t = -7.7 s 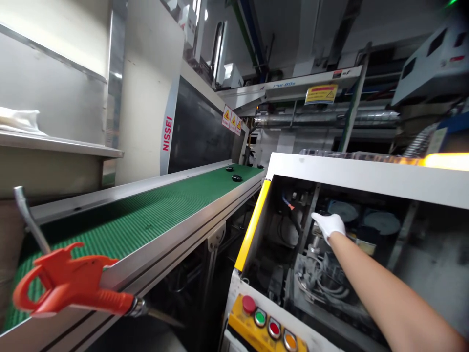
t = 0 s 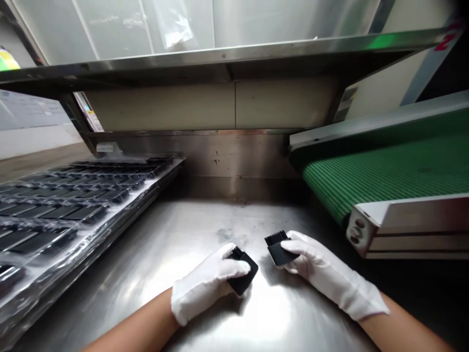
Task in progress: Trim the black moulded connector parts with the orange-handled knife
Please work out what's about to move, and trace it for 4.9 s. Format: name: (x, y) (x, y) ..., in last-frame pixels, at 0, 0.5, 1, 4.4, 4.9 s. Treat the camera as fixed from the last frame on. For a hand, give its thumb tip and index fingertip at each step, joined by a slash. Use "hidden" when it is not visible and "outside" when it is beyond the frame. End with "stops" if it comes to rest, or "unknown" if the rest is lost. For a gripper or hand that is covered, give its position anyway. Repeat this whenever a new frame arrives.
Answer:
black moulded connector: (241, 271) (236, 270) (232, 275) (262, 333) hidden
black moulded connector: (281, 249) (270, 265) (278, 257) (269, 273) (269, 273)
left hand: (249, 268)/(247, 268) (242, 298)/(250, 274) (245, 310)/(249, 280) (234, 330)/(257, 327) outside
right hand: (284, 241)/(293, 248) (269, 256)/(264, 264) (270, 259)/(276, 258) unknown

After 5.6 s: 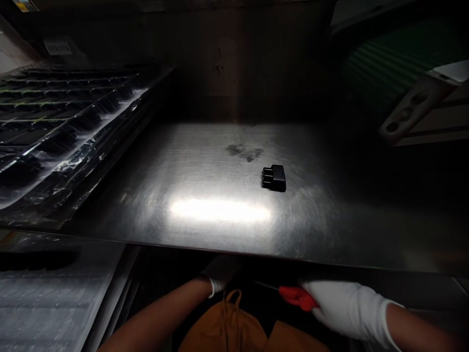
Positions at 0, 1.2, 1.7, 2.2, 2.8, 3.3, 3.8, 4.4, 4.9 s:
orange air blow gun: (298, 297) hidden (283, 289) (276, 287) (268, 285) (271, 286) (273, 288) (272, 285) (265, 289)
left hand: (243, 270)/(244, 276) (236, 259)/(238, 259) (233, 260)/(238, 256) (227, 260)/(232, 250) (226, 255)/(228, 249) (230, 255)/(230, 249) (238, 250)/(235, 249) (234, 255)/(233, 251) (226, 253)/(227, 247)

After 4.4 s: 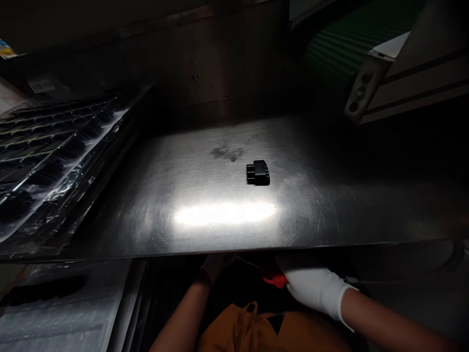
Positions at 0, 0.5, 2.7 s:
left hand: (237, 256)/(236, 251) (229, 254)/(231, 249) (244, 260)/(250, 255)

